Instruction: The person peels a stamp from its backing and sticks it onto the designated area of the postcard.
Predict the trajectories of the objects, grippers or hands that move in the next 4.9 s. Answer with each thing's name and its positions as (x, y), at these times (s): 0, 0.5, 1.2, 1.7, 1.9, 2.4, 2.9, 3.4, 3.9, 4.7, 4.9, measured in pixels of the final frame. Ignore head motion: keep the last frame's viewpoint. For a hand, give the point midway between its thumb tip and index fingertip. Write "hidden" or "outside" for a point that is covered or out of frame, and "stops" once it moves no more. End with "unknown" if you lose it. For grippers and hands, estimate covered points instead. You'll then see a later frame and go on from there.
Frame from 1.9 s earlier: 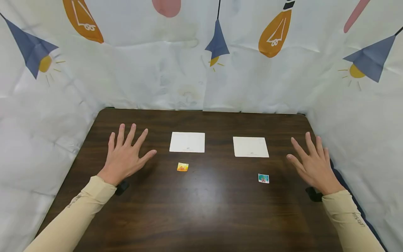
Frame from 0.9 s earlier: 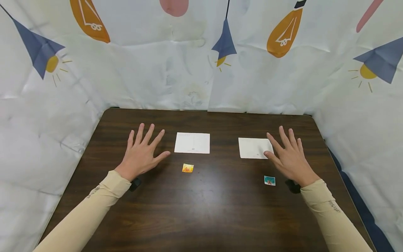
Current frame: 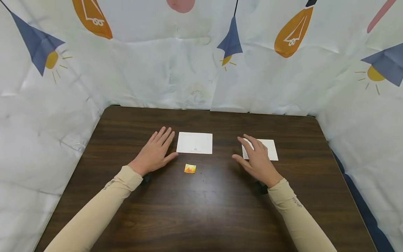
yellow-orange stamp: (190, 169) (190, 169) (190, 169) (190, 168) (190, 168) (191, 169) (190, 171) (189, 173) (194, 170) (205, 167) (208, 164)
left hand: (168, 144) (174, 143) (177, 145) stops
right hand: (231, 149) (210, 154) (190, 166) (185, 168) (185, 168) (184, 171) (183, 172) (183, 174) (189, 170) (199, 164) (203, 162)

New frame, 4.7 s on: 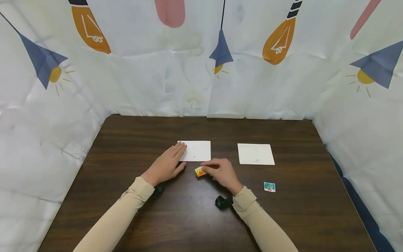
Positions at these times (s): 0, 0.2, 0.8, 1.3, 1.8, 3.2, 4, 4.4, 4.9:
yellow-orange stamp: (200, 172) (204, 168) (207, 167) (209, 168) (211, 168) (214, 172) (213, 168) stops
left hand: (179, 156) (182, 157) (192, 166) (197, 173) (199, 176) (203, 175) (201, 169) (202, 168) (205, 168)
right hand: (195, 169) (199, 166) (203, 164) (205, 165) (206, 165) (212, 163) (211, 163) (210, 166) (209, 169)

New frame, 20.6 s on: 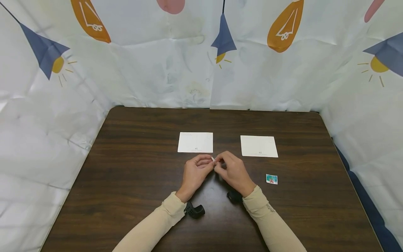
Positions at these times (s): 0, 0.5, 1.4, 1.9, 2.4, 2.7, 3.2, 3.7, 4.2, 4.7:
yellow-orange stamp: (213, 160) (213, 160) (212, 160) (212, 160) (212, 159) (211, 160) (209, 159) (206, 159) stops
white stamp backing paper: hidden (214, 159) (213, 159) (214, 159) (219, 156) (220, 155) (222, 157) (219, 162) (213, 173) (211, 176)
left hand: (208, 161) (208, 160) (207, 160) (205, 159) (203, 159) (202, 159) (200, 159) (197, 158) stops
right hand: (211, 164) (212, 163) (209, 165) (213, 160) (217, 157) (219, 157) (220, 157) (216, 163) (210, 173) (208, 176)

